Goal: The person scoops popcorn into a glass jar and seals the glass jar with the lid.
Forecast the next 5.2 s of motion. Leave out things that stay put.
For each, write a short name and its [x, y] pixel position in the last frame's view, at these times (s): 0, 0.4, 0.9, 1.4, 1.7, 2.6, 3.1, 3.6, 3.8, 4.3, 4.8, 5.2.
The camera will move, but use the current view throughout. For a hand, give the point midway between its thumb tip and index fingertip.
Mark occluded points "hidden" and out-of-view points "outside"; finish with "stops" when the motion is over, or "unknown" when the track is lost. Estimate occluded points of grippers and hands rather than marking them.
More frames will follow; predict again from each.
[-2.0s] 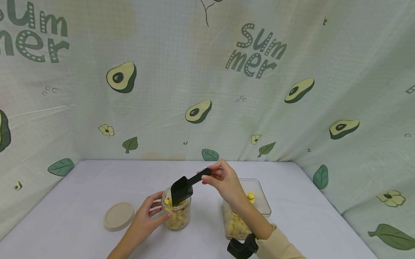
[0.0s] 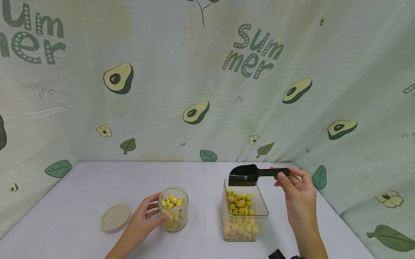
black plastic scoop: [253, 174] [260, 175] [264, 178] [264, 181] [263, 182] [254, 190] [254, 191] [251, 195] [251, 194] [252, 192] [247, 193] [244, 197]
left hand: [165, 207] [164, 205] [174, 198] [214, 207] [224, 209] [231, 207] [231, 208] unknown
right hand: [288, 173] [297, 174] [298, 175] [291, 176] [286, 177] [260, 185] [257, 187] [260, 187] [262, 186] [267, 183] [264, 184] [257, 189]

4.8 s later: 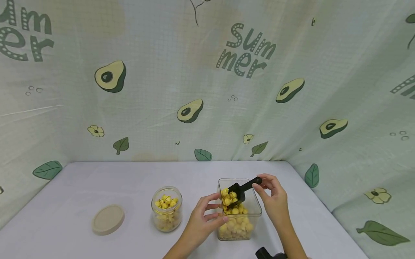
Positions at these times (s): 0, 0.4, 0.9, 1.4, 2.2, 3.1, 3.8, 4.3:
black plastic scoop: [241, 191] [238, 195] [238, 197] [239, 195] [239, 195] [245, 199] [247, 204] [248, 203]
scoopful of yellow popcorn: [229, 198] [229, 202] [229, 202] [230, 199] [231, 199] [235, 204] stops
right hand: [258, 183] [251, 188] [254, 188] [259, 186] [262, 186] [267, 191] [276, 203] [279, 207]

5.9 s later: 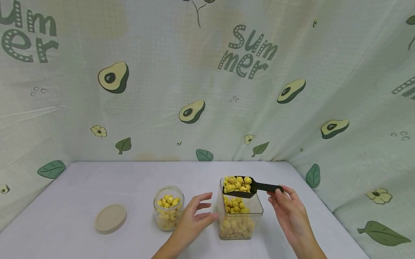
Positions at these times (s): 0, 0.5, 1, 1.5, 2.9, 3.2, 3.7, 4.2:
black plastic scoop: [250, 187] [243, 183] [233, 181] [220, 179] [198, 182] [195, 183] [194, 184] [195, 181]
scoopful of yellow popcorn: [237, 185] [230, 181] [221, 179] [208, 178] [187, 182] [185, 185] [172, 194] [170, 198]
left hand: [216, 206] [196, 204] [167, 200] [156, 201] [160, 206] unknown
right hand: [282, 191] [276, 187] [265, 183] [252, 179] [226, 178] [221, 178] [217, 177] [217, 173]

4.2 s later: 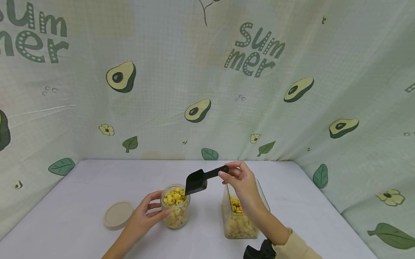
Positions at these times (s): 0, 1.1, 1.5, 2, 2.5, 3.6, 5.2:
black plastic scoop: [202, 179] [195, 180] [211, 173] [236, 171] [259, 175] [295, 199] hidden
right hand: [224, 172] [208, 175] [233, 169] [266, 169] [295, 177] [330, 202] unknown

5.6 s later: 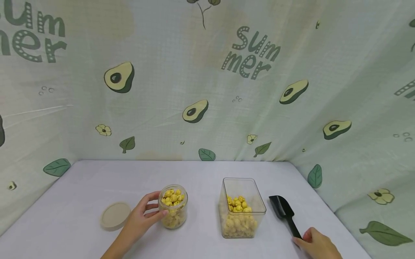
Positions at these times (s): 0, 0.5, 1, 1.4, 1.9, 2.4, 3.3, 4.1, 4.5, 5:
right hand: [304, 247] [304, 242] [296, 218] [276, 199] [238, 198] [201, 204] [181, 202] stops

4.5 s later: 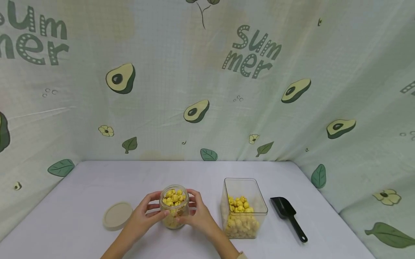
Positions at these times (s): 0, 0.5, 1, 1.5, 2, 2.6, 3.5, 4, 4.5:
round beige jar lid: [118, 216] [118, 216] [118, 216] [118, 216] [119, 216] [121, 215] [157, 193] [173, 193] [174, 194]
left hand: [165, 204] [165, 204] [153, 203] [122, 213] [114, 217] [116, 216] [155, 194] [171, 194] [173, 196]

